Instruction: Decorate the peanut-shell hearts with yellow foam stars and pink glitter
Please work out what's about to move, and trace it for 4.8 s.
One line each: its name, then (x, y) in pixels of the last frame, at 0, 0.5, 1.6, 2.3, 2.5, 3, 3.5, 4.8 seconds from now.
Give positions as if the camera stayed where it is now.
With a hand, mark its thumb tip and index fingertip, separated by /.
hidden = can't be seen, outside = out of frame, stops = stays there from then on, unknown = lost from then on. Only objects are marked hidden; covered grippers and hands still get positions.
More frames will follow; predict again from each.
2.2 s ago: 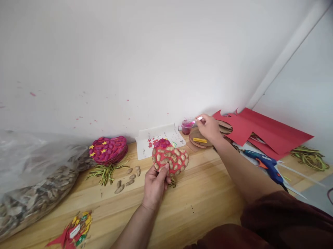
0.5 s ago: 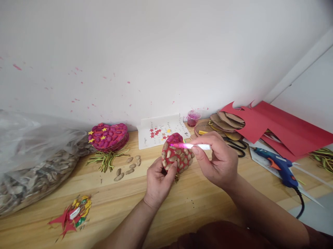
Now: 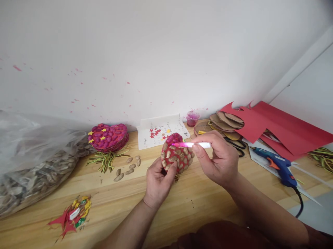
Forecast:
partly painted peanut-shell heart: (176, 154) (176, 154) (175, 155) (175, 156) (176, 157) (177, 158) (178, 160) (177, 161)
white brush with pink tip: (191, 145) (192, 144) (187, 151) stops
right hand: (195, 147)/(192, 143) (196, 146)/(193, 142) (190, 153)/(186, 151) (188, 155)/(184, 152) (187, 155)/(183, 152) (186, 155)/(182, 153) (187, 155)/(182, 151) (189, 155)/(185, 156)

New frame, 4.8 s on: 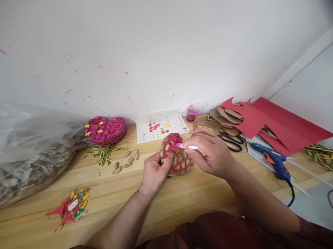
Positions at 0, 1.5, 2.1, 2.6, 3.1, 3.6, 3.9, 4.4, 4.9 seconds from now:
white brush with pink tip: (185, 147) (186, 146) (187, 144) (186, 145) (183, 149) (186, 145) (188, 142) stops
left hand: (173, 155)/(170, 164) (171, 153)/(170, 161) (170, 151)/(170, 155) unknown
right hand: (188, 148)/(184, 149) (189, 148)/(185, 148) (191, 145)/(186, 146) (188, 147)/(184, 147) (185, 152)/(181, 153) (189, 146)/(184, 147) (193, 143)/(188, 144) stops

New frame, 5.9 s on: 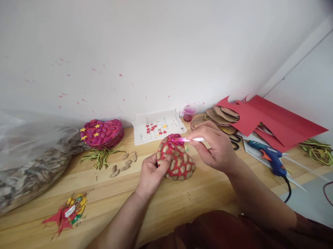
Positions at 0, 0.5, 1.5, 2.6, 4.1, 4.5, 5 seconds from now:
white brush with pink tip: (188, 140) (190, 139) (191, 140) (197, 136) (192, 141) (190, 142) (189, 142)
right hand: (192, 141)/(188, 142) (196, 141)/(192, 140) (197, 140)/(192, 140) (199, 138)/(195, 138) (194, 142)/(190, 143) (192, 143)/(189, 145) (190, 144)/(188, 146)

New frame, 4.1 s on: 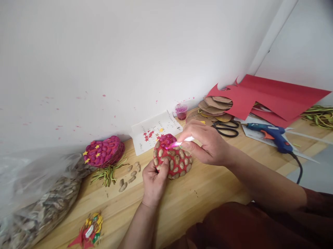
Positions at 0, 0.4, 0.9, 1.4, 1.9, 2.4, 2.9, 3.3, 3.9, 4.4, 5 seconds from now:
white brush with pink tip: (180, 142) (179, 144) (178, 144) (178, 143) (178, 145) (178, 143) (178, 142) (177, 144) (175, 147) (178, 142) (177, 145)
left hand: (167, 159)/(168, 165) (167, 159)/(169, 162) (166, 159)/(169, 160) (167, 159)/(169, 161) (165, 159)/(168, 161) (164, 158)/(167, 158) (162, 157)/(165, 158) (162, 157)/(164, 156) (162, 156)/(164, 155) (163, 156)/(165, 157) (162, 157)/(164, 158)
right hand: (182, 143)/(179, 145) (181, 145)/(179, 147) (180, 146)/(179, 148) (180, 145)/(178, 147) (180, 145)/(178, 148) (181, 143)/(178, 145) (182, 142)/(178, 143) (180, 143)/(177, 146) (178, 150)/(176, 152) (181, 143)/(178, 144) (180, 145)/(178, 147)

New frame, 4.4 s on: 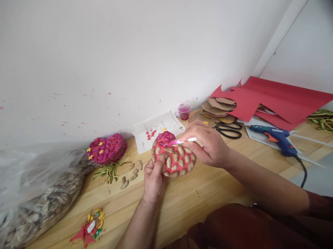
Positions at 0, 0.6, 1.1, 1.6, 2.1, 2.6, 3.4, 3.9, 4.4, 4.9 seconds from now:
white brush with pink tip: (182, 141) (181, 143) (182, 143) (179, 144) (182, 141) (185, 137) (183, 137) (184, 135) (187, 135) (188, 137)
right hand: (185, 142)/(182, 143) (184, 144)/(182, 146) (184, 144)/(181, 146) (183, 145)/(180, 148) (184, 142)/(181, 144) (189, 138)/(185, 138) (186, 138)/(182, 136) (188, 135)/(182, 135) (189, 135)/(184, 137) (189, 137)/(184, 138)

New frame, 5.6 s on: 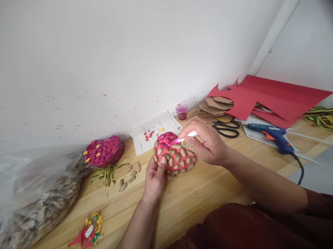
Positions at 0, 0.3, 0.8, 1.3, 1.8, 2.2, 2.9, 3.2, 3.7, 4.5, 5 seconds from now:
partly painted peanut-shell heart: (174, 154) (174, 153) (174, 153) (174, 154) (174, 153) (175, 155) (174, 155) (174, 155) (174, 155) (167, 153) (169, 153)
white brush with pink tip: (184, 138) (184, 138) (183, 138) (184, 138) (183, 138) (181, 140) (181, 140) (181, 140) (181, 139) (189, 100) (181, 106)
right hand: (186, 138)/(181, 139) (186, 139)/(180, 140) (186, 139)/(180, 140) (186, 138)/(181, 139) (185, 139)/(180, 140) (183, 140)/(179, 141) (183, 140)/(178, 141) (183, 139)/(178, 141) (183, 139)/(179, 140) (191, 93)/(190, 97) (180, 105)/(182, 108)

